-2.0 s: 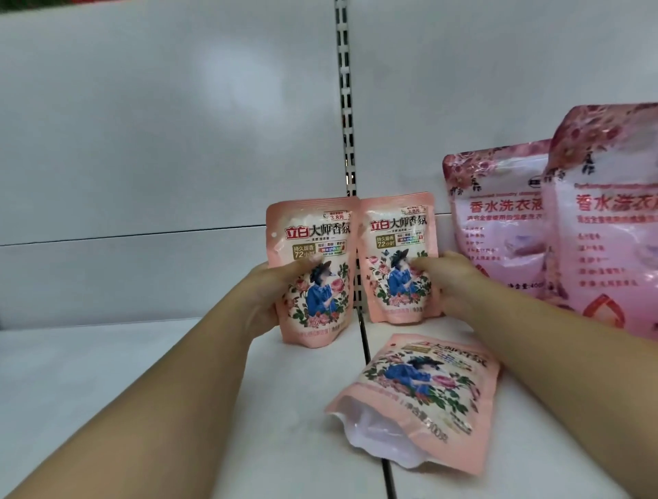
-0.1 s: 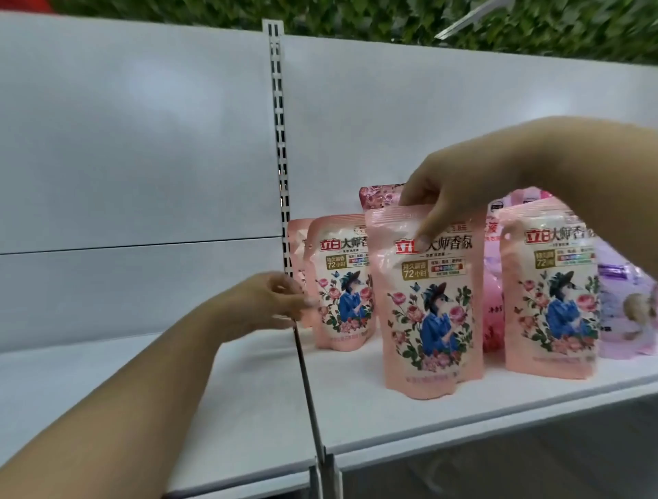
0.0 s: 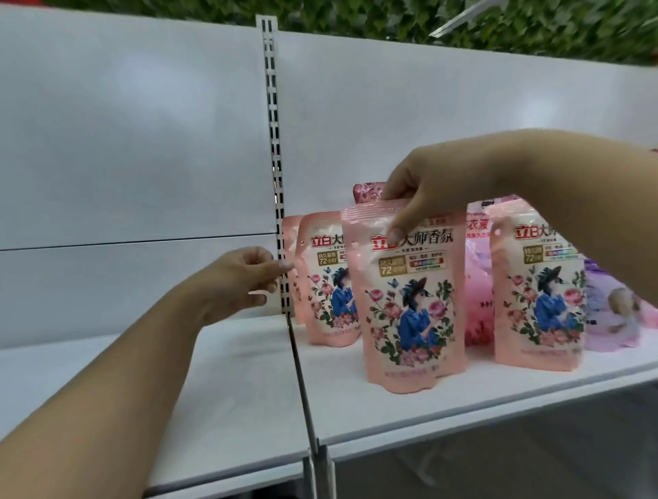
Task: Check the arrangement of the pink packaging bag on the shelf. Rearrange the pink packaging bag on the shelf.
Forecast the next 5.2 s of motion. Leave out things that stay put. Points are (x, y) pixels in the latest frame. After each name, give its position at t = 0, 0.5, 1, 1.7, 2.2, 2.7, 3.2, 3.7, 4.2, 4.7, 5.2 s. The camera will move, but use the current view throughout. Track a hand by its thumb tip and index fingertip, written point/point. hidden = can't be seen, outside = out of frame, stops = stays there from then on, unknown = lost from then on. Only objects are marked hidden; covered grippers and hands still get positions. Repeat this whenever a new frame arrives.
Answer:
small peach floral pouch: (406, 295) (367, 294) (347, 294) (314, 273) stops
left hand: (298, 266)/(274, 269) (354, 344)/(365, 322) (340, 343)/(336, 335) (532, 424)/(439, 357) outside outside outside outside outside outside outside
right hand: (382, 247)/(392, 240) (364, 235)/(370, 232) (388, 228)/(385, 203) (647, 413)/(613, 327) outside outside outside outside outside outside outside

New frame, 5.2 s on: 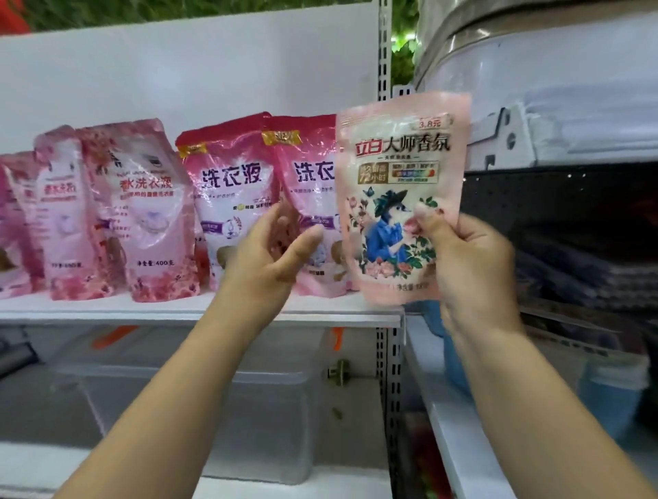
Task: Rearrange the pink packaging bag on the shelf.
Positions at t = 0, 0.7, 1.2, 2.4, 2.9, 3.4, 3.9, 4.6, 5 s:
small peach floral pouch: (399, 201) outside outside outside outside stops
magenta baby-print detergent pouch: (311, 204) (344, 205) stops
left hand: (332, 216)/(303, 197) outside outside outside outside outside outside (173, 303)/(204, 313) (254, 290)/(282, 266)
right hand: (413, 207)/(401, 228) outside outside outside outside outside unknown

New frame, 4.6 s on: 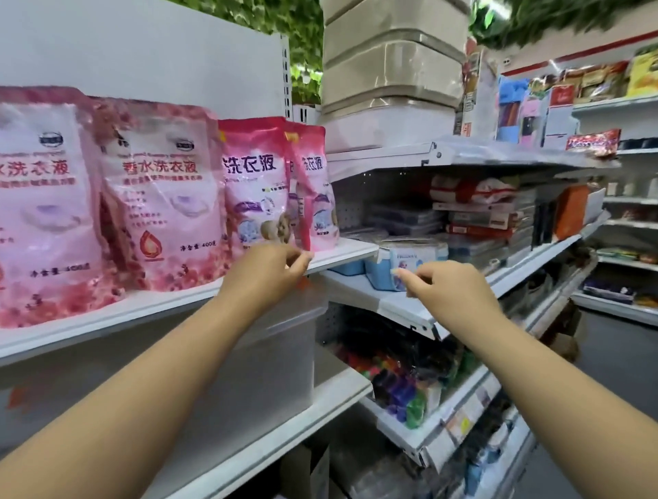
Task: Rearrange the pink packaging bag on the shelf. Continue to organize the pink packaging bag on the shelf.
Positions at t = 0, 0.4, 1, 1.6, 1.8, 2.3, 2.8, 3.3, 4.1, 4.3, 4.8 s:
magenta baby-print detergent pouch: (314, 188) (314, 188) (302, 194) (262, 197) (261, 195) (260, 193) (262, 195) (274, 196) (284, 192) stops
magenta baby-print detergent pouch: hidden hidden (319, 187) (309, 190) stops
light pink perfumed detergent pouch: hidden hidden hidden (343, 177) (343, 177) (316, 181) (374, 179) (413, 171) (230, 204) outside hidden
left hand: (312, 247)/(304, 260) (332, 238)/(315, 229) (334, 215)/(308, 195) (302, 217)/(262, 201) (302, 214)/(265, 203) (307, 214)/(261, 201) (304, 214)/(266, 199) (317, 201)/(294, 209) (197, 280)/(151, 268) (4, 351)/outside unknown
right hand: (392, 259)/(414, 286) (351, 213)/(355, 232) (316, 198)/(309, 207) (295, 205)/(288, 215) (308, 184)/(289, 195) (284, 194)/(281, 201) (346, 188)/(339, 182) (377, 196)/(374, 183) (177, 182)/(131, 208) outside unknown

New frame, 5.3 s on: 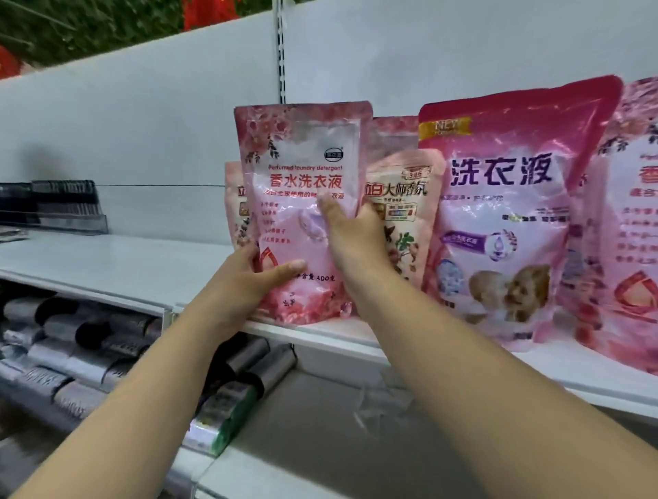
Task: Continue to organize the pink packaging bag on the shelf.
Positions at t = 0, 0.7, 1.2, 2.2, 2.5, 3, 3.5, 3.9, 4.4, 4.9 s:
light pink perfumed detergent pouch: (305, 211) (289, 174) stops
left hand: (305, 262)/(300, 252) (297, 282)/(285, 239) unknown
right hand: (320, 186)/(333, 193) (501, 338)/(504, 341) unknown

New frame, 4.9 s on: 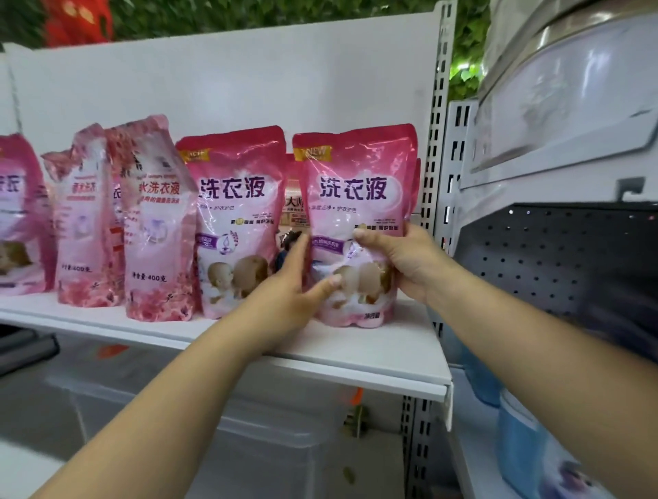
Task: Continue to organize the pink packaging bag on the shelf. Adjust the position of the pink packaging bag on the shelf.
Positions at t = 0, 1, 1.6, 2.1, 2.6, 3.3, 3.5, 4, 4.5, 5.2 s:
magenta baby-print detergent pouch: (357, 224) (393, 223) (400, 222) stops
small peach floral pouch: (294, 216) (294, 216) (307, 241) (325, 256) (55, 332) outside outside outside (14, 223) (4, 223)
left hand: (348, 271)/(325, 226) (334, 312)/(325, 338) (256, 327)/(254, 349) (251, 291)/(266, 309) outside/(33, 396) outside outside outside outside outside/(43, 307)
right hand: (350, 236)/(357, 226) (389, 237)/(417, 247) (287, 249)/(313, 250) (330, 277)/(331, 278) (42, 379)/(60, 383) outside outside outside outside (126, 286)/(158, 284)

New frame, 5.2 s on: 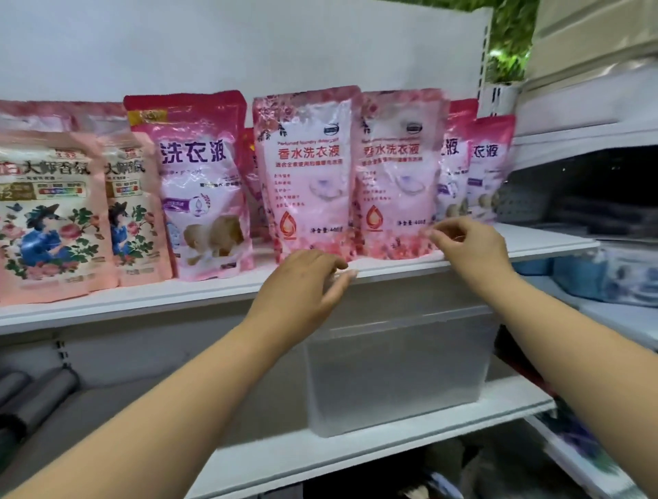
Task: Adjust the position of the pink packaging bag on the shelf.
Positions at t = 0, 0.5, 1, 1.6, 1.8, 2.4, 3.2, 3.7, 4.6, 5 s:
magenta baby-print detergent pouch: (455, 163) (461, 168) (522, 169) (525, 168) (524, 168) (532, 166) stops
light pink perfumed detergent pouch: (399, 175) (399, 175) (403, 171) (407, 172) (409, 172) (410, 169) (413, 173) (434, 171) (420, 166) (420, 166)
magenta baby-print detergent pouch: (426, 176) (426, 176) (426, 176) (426, 176) (426, 176) (426, 176) (426, 176) (434, 178) (439, 175) (457, 178)
left hand: (354, 266)/(347, 261) (409, 224)/(389, 239) (431, 222)/(372, 209) (437, 219)/(376, 188) (437, 219)/(377, 188) (435, 215)/(374, 186) (433, 206)/(365, 175) (450, 215)/(390, 171) (462, 220)/(444, 182) (456, 168)/(423, 166)
right hand: (427, 225)/(431, 223) (455, 181)/(447, 196) (517, 183)/(526, 195) (515, 199)/(528, 183) (517, 196)/(530, 185) (532, 176)/(524, 183) (523, 171)/(544, 151) (440, 185)/(449, 194) (442, 188)/(440, 183) (477, 191)/(469, 184)

